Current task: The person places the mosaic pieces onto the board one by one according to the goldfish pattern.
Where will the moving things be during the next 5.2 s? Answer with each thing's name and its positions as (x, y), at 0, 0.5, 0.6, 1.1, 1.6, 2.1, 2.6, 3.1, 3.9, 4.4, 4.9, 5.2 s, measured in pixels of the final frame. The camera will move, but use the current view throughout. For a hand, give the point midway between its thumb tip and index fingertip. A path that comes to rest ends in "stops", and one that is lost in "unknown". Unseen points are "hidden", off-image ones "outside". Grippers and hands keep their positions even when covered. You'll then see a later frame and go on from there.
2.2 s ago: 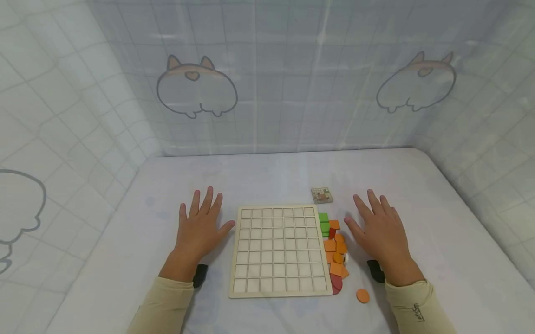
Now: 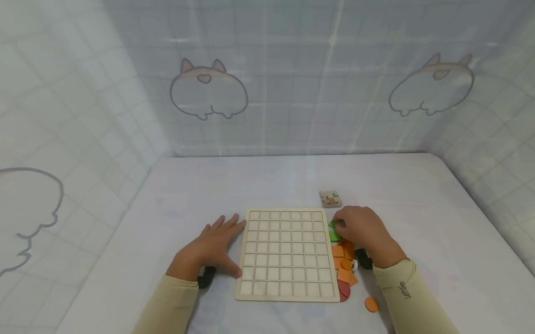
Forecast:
green square tile: (333, 225) (339, 222) (337, 221) (325, 234) (323, 237) stops
green square tile: (334, 232) (334, 232) (334, 232) (334, 232) (334, 232) (334, 232) (337, 234) (320, 234) (310, 238) stops
right hand: (330, 226) (331, 226) (328, 227) (316, 239) (316, 243) (330, 237) (331, 239) (313, 239) (308, 241) (326, 239) stops

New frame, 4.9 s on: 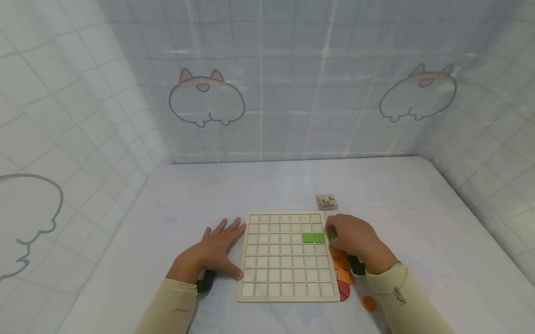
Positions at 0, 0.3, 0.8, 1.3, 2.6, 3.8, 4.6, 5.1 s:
green square tile: (333, 234) (333, 234) (321, 229) (308, 228) stops
orange square tile: hidden hidden hidden hidden (347, 233) (302, 246) (298, 248) (298, 248)
right hand: (324, 241) (325, 240) (314, 234) (301, 234) (340, 242) (296, 253) (314, 247) (330, 252)

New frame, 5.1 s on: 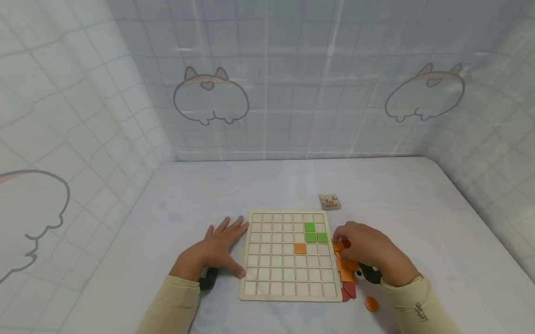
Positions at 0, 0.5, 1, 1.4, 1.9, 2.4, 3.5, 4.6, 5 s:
orange square tile: (339, 246) (340, 243) (308, 252) (300, 260) stops
orange square tile: (355, 254) (355, 254) (355, 254) (355, 254) (355, 254) (355, 254) (355, 249) (288, 248) (289, 248)
right hand: (332, 252) (333, 250) (303, 263) (294, 270) (312, 259) (348, 254) (347, 255) (286, 254) (286, 254)

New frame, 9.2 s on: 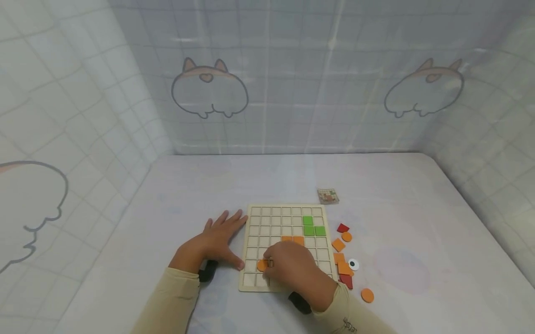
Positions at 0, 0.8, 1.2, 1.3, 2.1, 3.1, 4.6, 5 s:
red quarter-circle tile: (343, 228) (342, 229) (339, 227) (340, 227) (336, 225) hidden (277, 228) (274, 230)
right hand: (258, 272) (338, 231) (335, 235) (335, 235) (330, 234) (329, 232) (268, 231) (267, 237)

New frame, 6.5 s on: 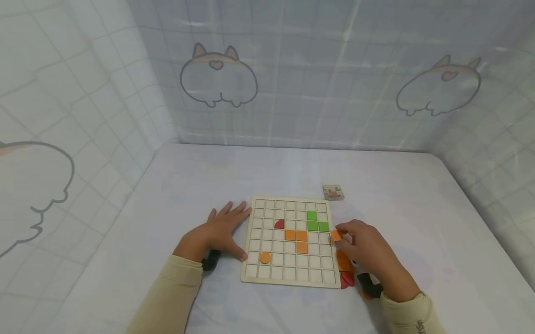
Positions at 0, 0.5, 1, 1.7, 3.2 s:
orange square tile: (336, 236) (321, 239) (307, 237) (279, 236) (276, 240)
right hand: (331, 238) (317, 243) (301, 241) (271, 239) (343, 248)

